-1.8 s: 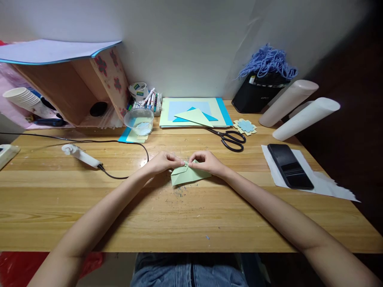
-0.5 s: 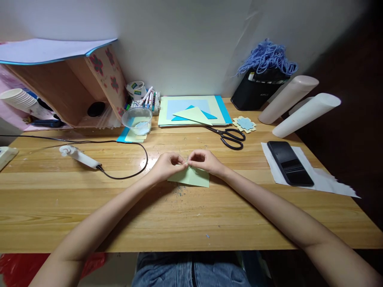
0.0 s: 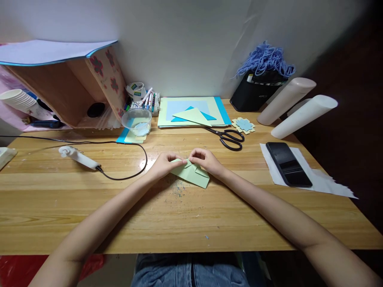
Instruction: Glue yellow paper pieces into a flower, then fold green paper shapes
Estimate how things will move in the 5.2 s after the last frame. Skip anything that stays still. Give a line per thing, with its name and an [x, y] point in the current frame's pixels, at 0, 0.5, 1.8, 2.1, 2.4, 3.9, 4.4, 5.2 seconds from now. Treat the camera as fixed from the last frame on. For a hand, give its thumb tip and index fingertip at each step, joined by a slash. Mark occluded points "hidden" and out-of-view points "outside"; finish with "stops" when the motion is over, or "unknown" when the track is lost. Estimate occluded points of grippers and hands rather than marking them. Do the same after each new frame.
small green origami piece: [192, 174] [190, 174] [189, 179] [190, 180] [191, 181] [185, 162] [187, 173] [185, 173]
left hand: [187, 162]/[186, 164] [189, 163]/[185, 163] [186, 165]/[184, 168] [186, 163]/[184, 169] [184, 166]/[185, 168] [180, 157]/[179, 155] [186, 159]/[184, 166] [181, 154]/[182, 162]
right hand: [189, 160]/[191, 161] [187, 164]/[192, 164] [188, 164]/[190, 165] [188, 166]/[191, 166] [188, 166]/[191, 166] [189, 158]/[190, 159] [189, 161]/[187, 158] [193, 160]/[182, 156]

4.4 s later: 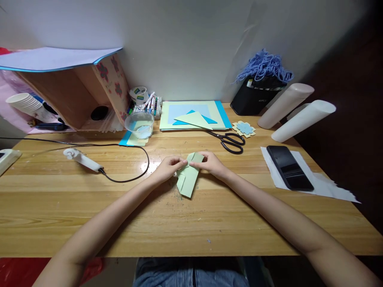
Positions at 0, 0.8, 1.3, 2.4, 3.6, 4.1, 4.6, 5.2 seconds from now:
small green origami piece: [189, 175] [187, 176] [186, 174] [185, 171] stops
left hand: [188, 162]/[186, 169] [183, 156]/[184, 165] [187, 163]/[187, 158] [188, 167]/[186, 154] stops
right hand: [191, 164]/[189, 161] [194, 163]/[184, 158] [196, 163]/[183, 157] [192, 163]/[192, 165] [191, 166]/[194, 167] [191, 167]/[197, 168] [193, 170]/[192, 170] [192, 169]/[187, 165]

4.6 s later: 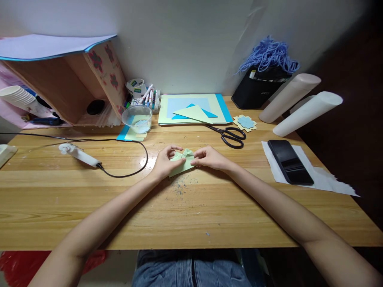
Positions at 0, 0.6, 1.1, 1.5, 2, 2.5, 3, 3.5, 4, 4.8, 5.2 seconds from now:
small green origami piece: [183, 163] [182, 165] [183, 166] [184, 160] [184, 160] [184, 161] [183, 160] [184, 160] [183, 161] [198, 173] [196, 169]
left hand: [185, 160]/[181, 151] [186, 162]/[183, 151] [187, 164]/[185, 152] [188, 162]/[182, 150] [187, 164]/[184, 153] [188, 165]/[184, 160] [187, 162]/[183, 157] [187, 161]/[184, 158] [188, 162]/[186, 156] [190, 163]/[188, 164] [188, 159]/[184, 161]
right hand: [192, 165]/[191, 165] [191, 164]/[186, 160] [190, 160]/[192, 164] [191, 156]/[193, 160] [191, 157]/[192, 160] [192, 159]/[192, 162] [193, 156]/[190, 162] [192, 157]/[188, 160] [193, 154]/[194, 153] [189, 159]/[190, 160] [194, 151]/[197, 153]

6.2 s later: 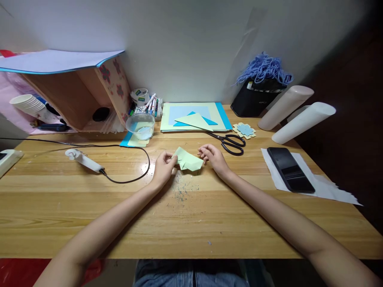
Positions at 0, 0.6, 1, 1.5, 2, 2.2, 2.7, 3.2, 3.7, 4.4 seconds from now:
small green origami piece: [188, 161] [186, 157] [190, 160] [189, 166] [189, 167] [189, 168] [188, 169] [187, 166] stops
left hand: [178, 156]/[175, 159] [184, 166]/[182, 154] [190, 166]/[191, 162] [189, 164]/[192, 163] [188, 164]/[191, 166] [188, 164]/[192, 165] [187, 164]/[189, 167] stops
right hand: [201, 150]/[200, 152] [196, 155]/[199, 155] [196, 157]/[193, 154] [199, 161]/[187, 155] [197, 163]/[186, 156] [196, 163]/[186, 156] [196, 164]/[185, 158] [197, 160]/[190, 154] [194, 161]/[195, 165] [192, 164]/[196, 166]

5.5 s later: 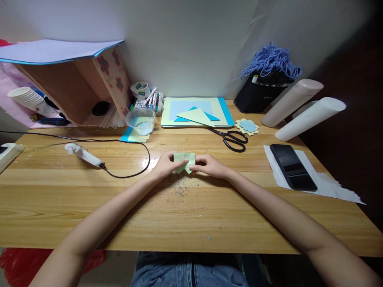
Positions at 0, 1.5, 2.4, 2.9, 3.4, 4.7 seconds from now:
small green origami piece: [184, 162] [183, 155] [186, 155] [188, 155] [189, 155] [191, 161]
left hand: [188, 161]/[184, 164] [189, 165]/[185, 152] [183, 153]/[181, 157] [188, 157]/[188, 158] [188, 157]/[188, 160] [187, 161]/[186, 163]
right hand: [190, 168]/[192, 172] [195, 155]/[195, 166] [191, 162]/[190, 164] [191, 159]/[189, 161] [191, 160]/[191, 162] [191, 160]/[193, 161]

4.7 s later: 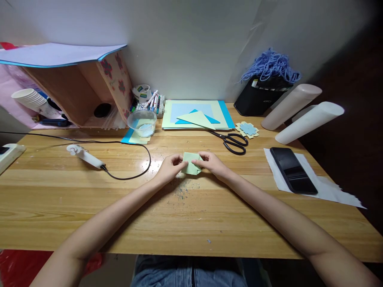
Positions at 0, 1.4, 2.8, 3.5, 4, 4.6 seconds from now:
small green origami piece: [191, 163] [175, 139] stops
green folded paper triangle: [197, 118] [197, 118] [198, 130] [207, 121] [205, 123] [199, 130]
left hand: [188, 163]/[187, 165] [175, 153]/[175, 141] [174, 153]/[177, 148] stops
right hand: [192, 163]/[194, 163] [212, 126]/[216, 131] [214, 141]/[215, 142] [221, 134]/[223, 126] [223, 135]/[218, 129] [220, 138]/[211, 136]

